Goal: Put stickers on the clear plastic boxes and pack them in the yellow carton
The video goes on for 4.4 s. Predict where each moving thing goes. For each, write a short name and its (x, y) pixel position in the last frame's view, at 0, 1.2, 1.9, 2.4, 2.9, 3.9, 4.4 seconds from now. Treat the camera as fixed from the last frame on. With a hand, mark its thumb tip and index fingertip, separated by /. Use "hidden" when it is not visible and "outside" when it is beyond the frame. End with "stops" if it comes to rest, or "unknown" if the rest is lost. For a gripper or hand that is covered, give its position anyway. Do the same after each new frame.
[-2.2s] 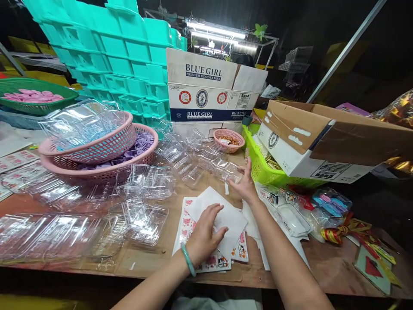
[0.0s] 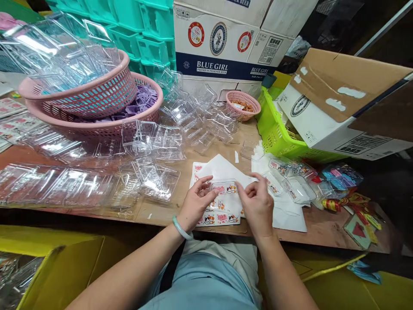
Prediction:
white backing sheet: (221, 172) (247, 184) (261, 193) (262, 189) stops
clear plastic box with cartoon sticker: (223, 191) (227, 172) (262, 181) (283, 188) (256, 172) (252, 186) (288, 204)
bunch of stickered clear plastic boxes: (292, 184) (292, 184) (292, 184) (292, 184) (292, 184) (300, 190) (293, 194)
left hand: (221, 189)/(214, 177) (228, 170)/(241, 163) (248, 182)/(249, 175) (287, 188)/(286, 166) (264, 153)/(260, 157) (268, 173)/(263, 168) (305, 191)/(299, 184)
right hand: (237, 183)/(247, 173) (260, 185)/(274, 164) (280, 187)/(294, 173) (281, 197)/(294, 191) (263, 160)/(270, 147) (270, 176)/(291, 163) (303, 201)/(326, 192)

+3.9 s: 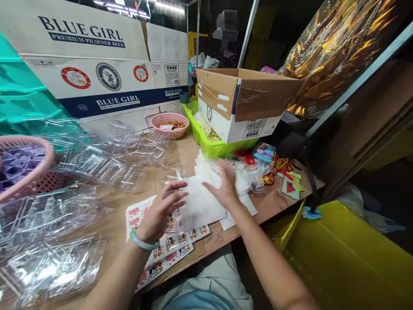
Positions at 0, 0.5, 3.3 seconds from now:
clear plastic box with cartoon sticker: (174, 211) (222, 204) hidden
left hand: (184, 190)/(185, 184) (228, 186)/(227, 179) unknown
right hand: (203, 184)/(215, 164) (237, 191)/(247, 176) (118, 302)/(107, 292)

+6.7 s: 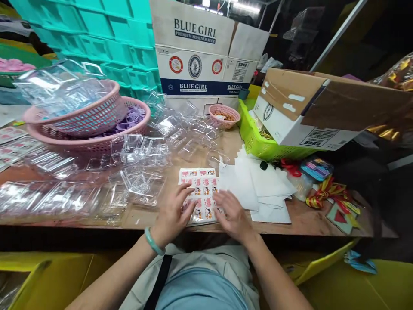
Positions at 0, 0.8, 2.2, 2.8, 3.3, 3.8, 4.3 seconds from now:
white backing sheet: (237, 185) (242, 175) hidden hidden hidden hidden hidden
pink cartoon sticker sheet: (198, 194) (198, 194) (217, 204) (200, 189) (209, 181) (209, 176) (198, 172)
clear plastic box lid: hidden (220, 160) (221, 160) (239, 169) stops
left hand: (196, 201)/(198, 190) (248, 190)/(251, 189) (203, 191)/(201, 185) (189, 181)/(188, 184) (197, 192)/(196, 190) (208, 186)/(205, 187) (209, 187)/(205, 194)
right hand: (220, 213)/(213, 197) (268, 166)/(270, 163) (219, 162)/(225, 152) (197, 213)/(193, 194) (212, 207)/(213, 184) (212, 201)/(213, 189) (211, 197)/(207, 190)

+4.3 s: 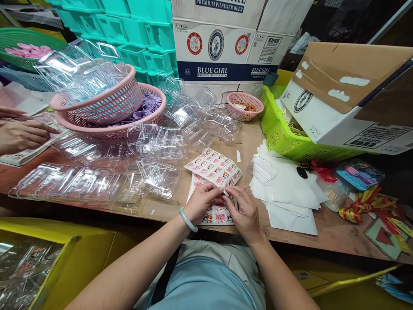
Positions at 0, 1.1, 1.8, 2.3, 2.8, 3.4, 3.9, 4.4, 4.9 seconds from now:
pink cartoon sticker sheet: (214, 168) (213, 171) (213, 173) (213, 173) (214, 174) (212, 176) (221, 178) (222, 177) (224, 174)
left hand: (226, 188)/(221, 193) (229, 194)/(226, 198) (230, 201)/(227, 199) (228, 202)/(223, 201) (227, 198)/(223, 199) (230, 203)/(227, 203) (213, 195)/(214, 195) (218, 199)/(212, 203) (223, 201)/(217, 205)
right hand: (228, 198)/(224, 190) (232, 194)/(230, 196) (231, 197)/(232, 201) (226, 202)/(226, 205) (228, 202)/(228, 203) (227, 199)/(227, 205) (230, 204)/(221, 193) (229, 204)/(220, 193) (223, 202)/(221, 205)

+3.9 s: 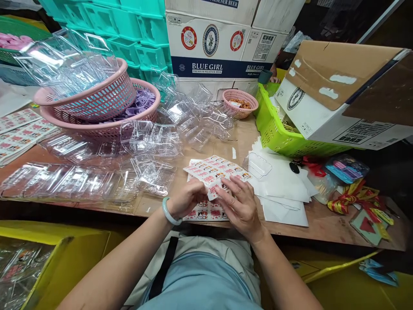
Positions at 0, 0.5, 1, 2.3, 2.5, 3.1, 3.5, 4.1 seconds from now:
clear plastic box lid: (258, 165) (258, 165) (258, 165) (258, 165) (256, 164) (209, 175) (206, 187) (208, 188)
small cartoon sticker: hidden hidden (217, 196) hidden hidden (245, 163) (218, 183) (215, 188)
left hand: (209, 191)/(210, 190) (214, 194)/(208, 198) (218, 196)/(213, 200) (234, 185)/(233, 181) (236, 188)/(237, 187) (197, 176)/(199, 165) (197, 182)/(202, 174) (195, 183)/(202, 175)
right hand: (226, 200)/(217, 189) (225, 199)/(216, 189) (219, 198)/(217, 200) (255, 157)/(251, 145) (252, 153)/(241, 137) (229, 177)/(239, 159) (215, 183)/(217, 180) (210, 189)/(212, 185)

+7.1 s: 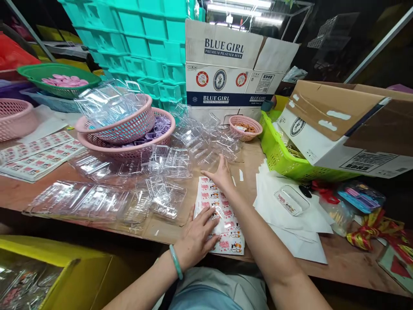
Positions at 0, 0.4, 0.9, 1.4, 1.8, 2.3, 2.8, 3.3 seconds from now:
pink cartoon sticker sheet: (218, 207) (218, 207) (219, 210) (218, 210) (218, 208) (216, 206) (214, 199) (214, 199)
clear plastic box lid: (213, 161) (237, 176) (248, 185) (248, 185) (248, 185) (248, 185) (248, 185) (252, 186)
small cartoon sticker: hidden hidden hidden hidden (223, 211) (224, 221) (270, 203) (289, 193)
left hand: (216, 236)/(220, 222) (212, 239)/(216, 221) (198, 229)/(196, 214) (211, 234)/(213, 242) (207, 232)/(214, 227) (221, 213)/(226, 214) (269, 196)/(269, 200) (255, 197)/(251, 181)
right hand: (207, 172)/(220, 155) (227, 183)/(241, 163) (221, 242)/(213, 226) (211, 235)/(206, 221) (229, 208)/(222, 207) (225, 225)/(229, 206) (273, 198)/(272, 197) (289, 194)/(289, 196)

